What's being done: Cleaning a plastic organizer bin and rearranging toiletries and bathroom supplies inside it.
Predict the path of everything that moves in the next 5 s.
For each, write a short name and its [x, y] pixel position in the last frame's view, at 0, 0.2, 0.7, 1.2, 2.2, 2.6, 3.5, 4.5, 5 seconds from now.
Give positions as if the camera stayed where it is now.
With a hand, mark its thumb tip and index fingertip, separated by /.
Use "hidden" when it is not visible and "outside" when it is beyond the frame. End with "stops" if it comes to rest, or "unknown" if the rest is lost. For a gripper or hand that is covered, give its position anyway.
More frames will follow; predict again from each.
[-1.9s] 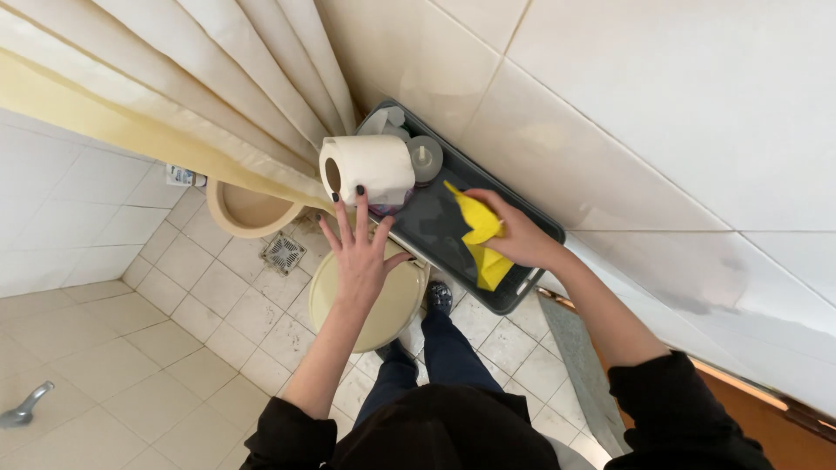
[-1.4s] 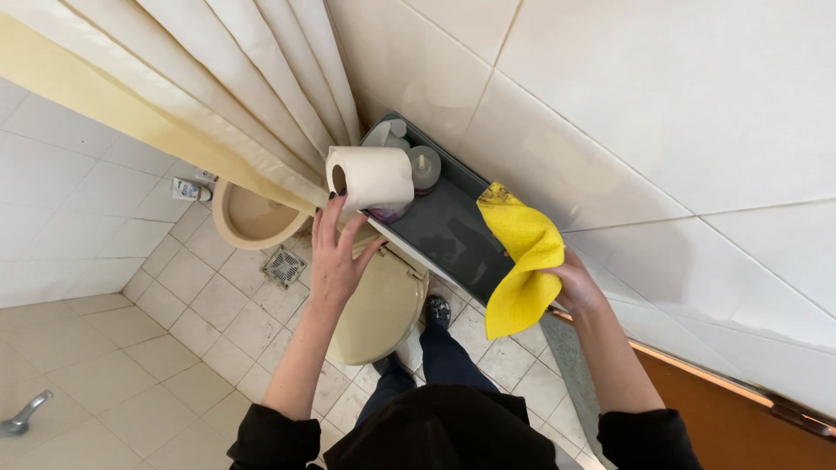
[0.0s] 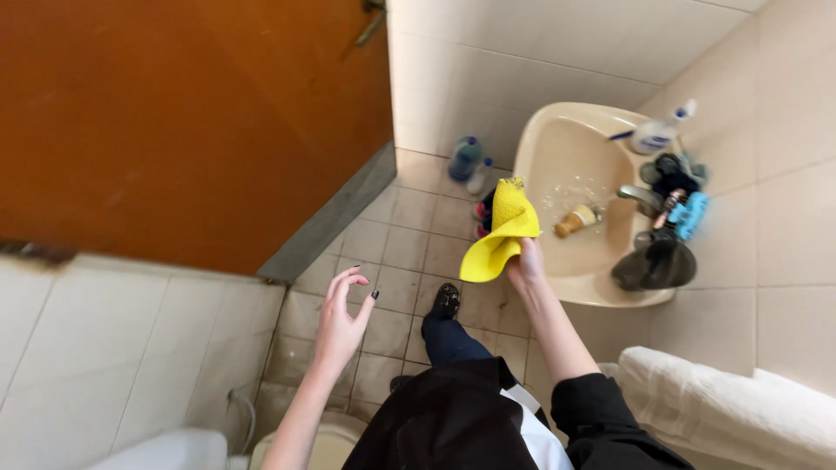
yellow cleaning cloth: [504, 232] [535, 207] [547, 242] [482, 240] [523, 213] [506, 218] [510, 239] [519, 226] [532, 239]
left hand: [372, 297]/[364, 285] [422, 225]/[417, 213] [528, 187]/[536, 179] [509, 235]/[511, 234] [520, 222]/[521, 224] [494, 223]/[510, 222] [502, 241]/[506, 235] [517, 231]/[511, 232] [513, 239]/[530, 248]
right hand: [513, 224]/[508, 206] [549, 203]/[554, 195] [558, 246]/[567, 248] [500, 247]/[511, 251] [544, 228]/[543, 221] [533, 215]/[535, 221] [533, 255]/[536, 253] [529, 247]/[529, 241] [539, 230]/[546, 233]

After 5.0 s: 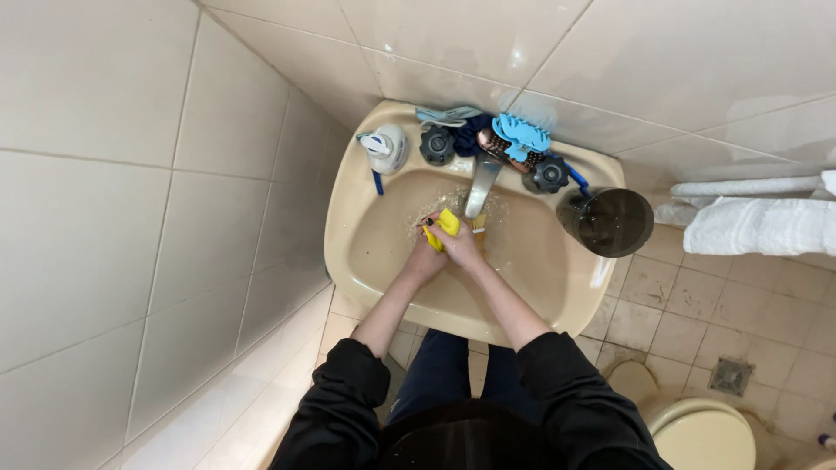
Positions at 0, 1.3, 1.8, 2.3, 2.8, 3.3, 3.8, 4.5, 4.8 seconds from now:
yellow cleaning cloth: [441, 227] [440, 233] [441, 230] [440, 241] [453, 213] [429, 227] [451, 238] [441, 248] [444, 243]
left hand: [451, 248]/[453, 222] [444, 250]/[444, 228] [414, 247]/[417, 222] [457, 276]/[434, 231] [455, 248]/[437, 200] [435, 217]/[451, 209] [467, 265]/[466, 235] [454, 248]/[446, 243] [456, 244]/[455, 238]
right hand: [429, 226]/[428, 215] [442, 237]/[456, 210] [481, 235]/[487, 211] [438, 234]/[439, 213] [475, 190]/[453, 194] [426, 276]/[441, 241] [439, 242]/[444, 216] [429, 219]/[421, 216] [453, 203]/[446, 206]

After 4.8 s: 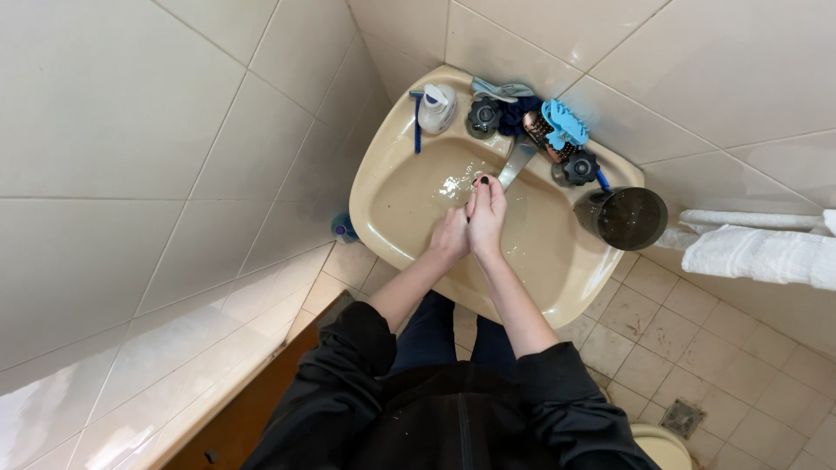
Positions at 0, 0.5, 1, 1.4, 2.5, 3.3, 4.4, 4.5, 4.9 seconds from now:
yellow cleaning cloth: [466, 221] [471, 214] [466, 225] [468, 227] [474, 233] [460, 273] [462, 233] stops
left hand: [471, 227]/[470, 222] [478, 227]/[473, 216] [478, 254]/[481, 245] [482, 230]/[475, 220] [485, 259]/[488, 240] [474, 307]/[459, 301] [458, 215]/[454, 212] stops
right hand: [480, 182]/[473, 185] [466, 202]/[469, 186] [452, 214]/[450, 202] [461, 187]/[462, 219] [464, 241]/[463, 210] [466, 259]/[437, 250] [452, 251]/[460, 248] [453, 253]/[451, 248] [448, 258]/[455, 257]

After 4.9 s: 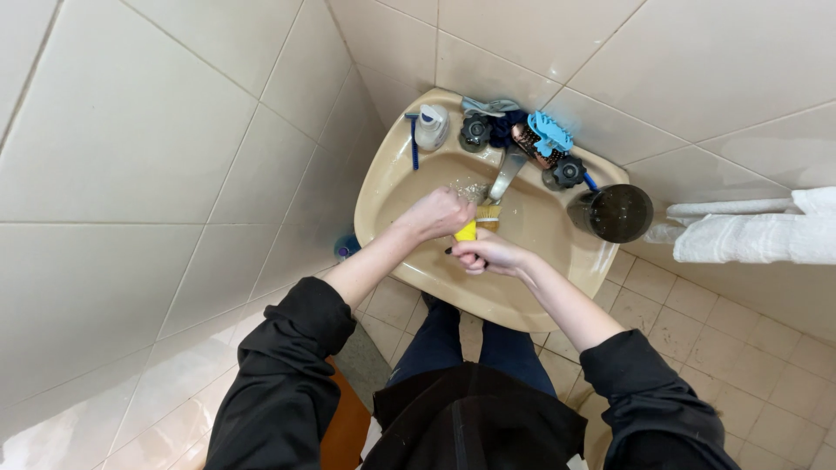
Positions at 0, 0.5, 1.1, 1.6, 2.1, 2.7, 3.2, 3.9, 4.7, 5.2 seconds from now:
yellow cleaning cloth: [465, 231] [448, 256] [609, 324] outside outside outside outside outside outside outside
left hand: [460, 212]/[456, 211] [432, 282]/[432, 237] [504, 311]/[504, 290] [733, 446]/[759, 443] outside outside outside outside outside outside
right hand: [455, 252]/[461, 251] [466, 270]/[462, 240] [602, 338]/[621, 312] outside outside outside outside outside outside outside

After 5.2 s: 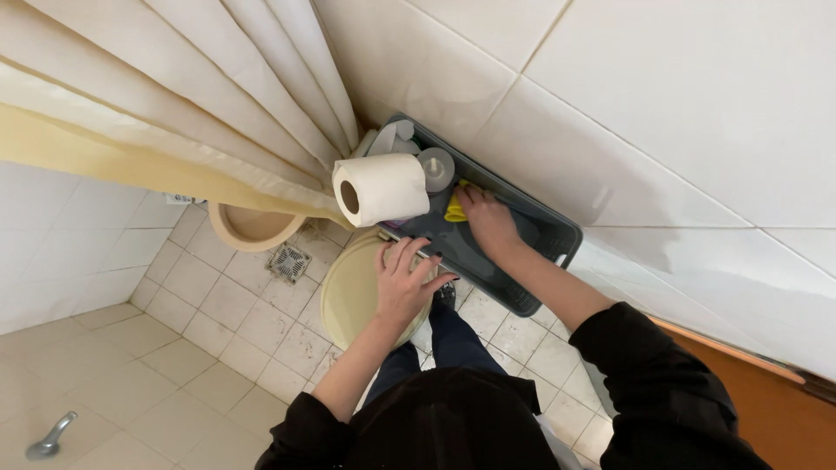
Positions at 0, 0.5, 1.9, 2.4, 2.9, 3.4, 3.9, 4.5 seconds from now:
yellow cleaning cloth: [458, 205] [431, 238] [496, 285] [504, 213] [482, 225] [451, 227] [501, 277] [487, 236]
left hand: [451, 275]/[434, 261] [437, 271]/[432, 265] [438, 266]/[430, 260] stops
right hand: [473, 211]/[461, 189] [436, 243]/[421, 223] [503, 276]/[495, 276] [478, 228]/[486, 207] [495, 238]/[495, 233] [465, 236]/[439, 226] [515, 269]/[498, 267] [493, 250]/[498, 228]

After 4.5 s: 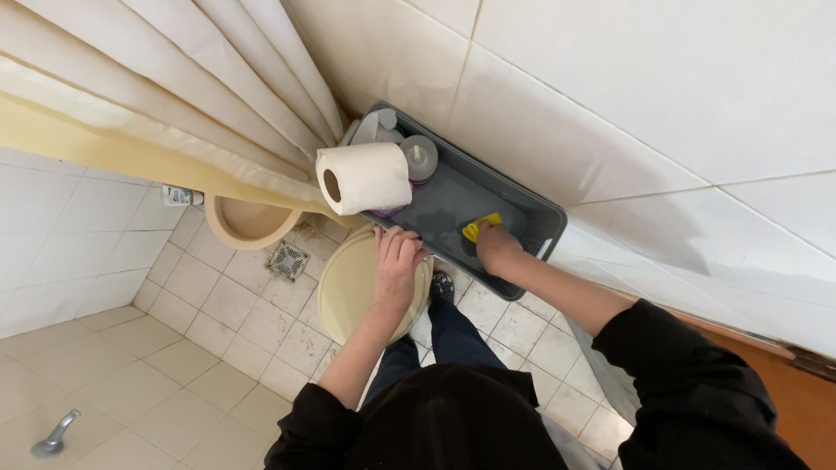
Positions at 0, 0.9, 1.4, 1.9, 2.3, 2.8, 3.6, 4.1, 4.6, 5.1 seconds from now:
yellow cleaning cloth: [481, 227] [463, 244] [436, 227] [485, 243] [500, 241] [493, 221] [493, 219] [511, 261] [510, 227] [580, 241]
right hand: [488, 241]/[492, 219] [480, 262]/[479, 226] [455, 227]/[426, 208] [506, 245]/[488, 249] [484, 265]/[480, 257] [469, 238]/[471, 230] [471, 237]/[470, 230] [502, 252]/[501, 251] [485, 252]/[485, 247] [585, 263]/[573, 231]

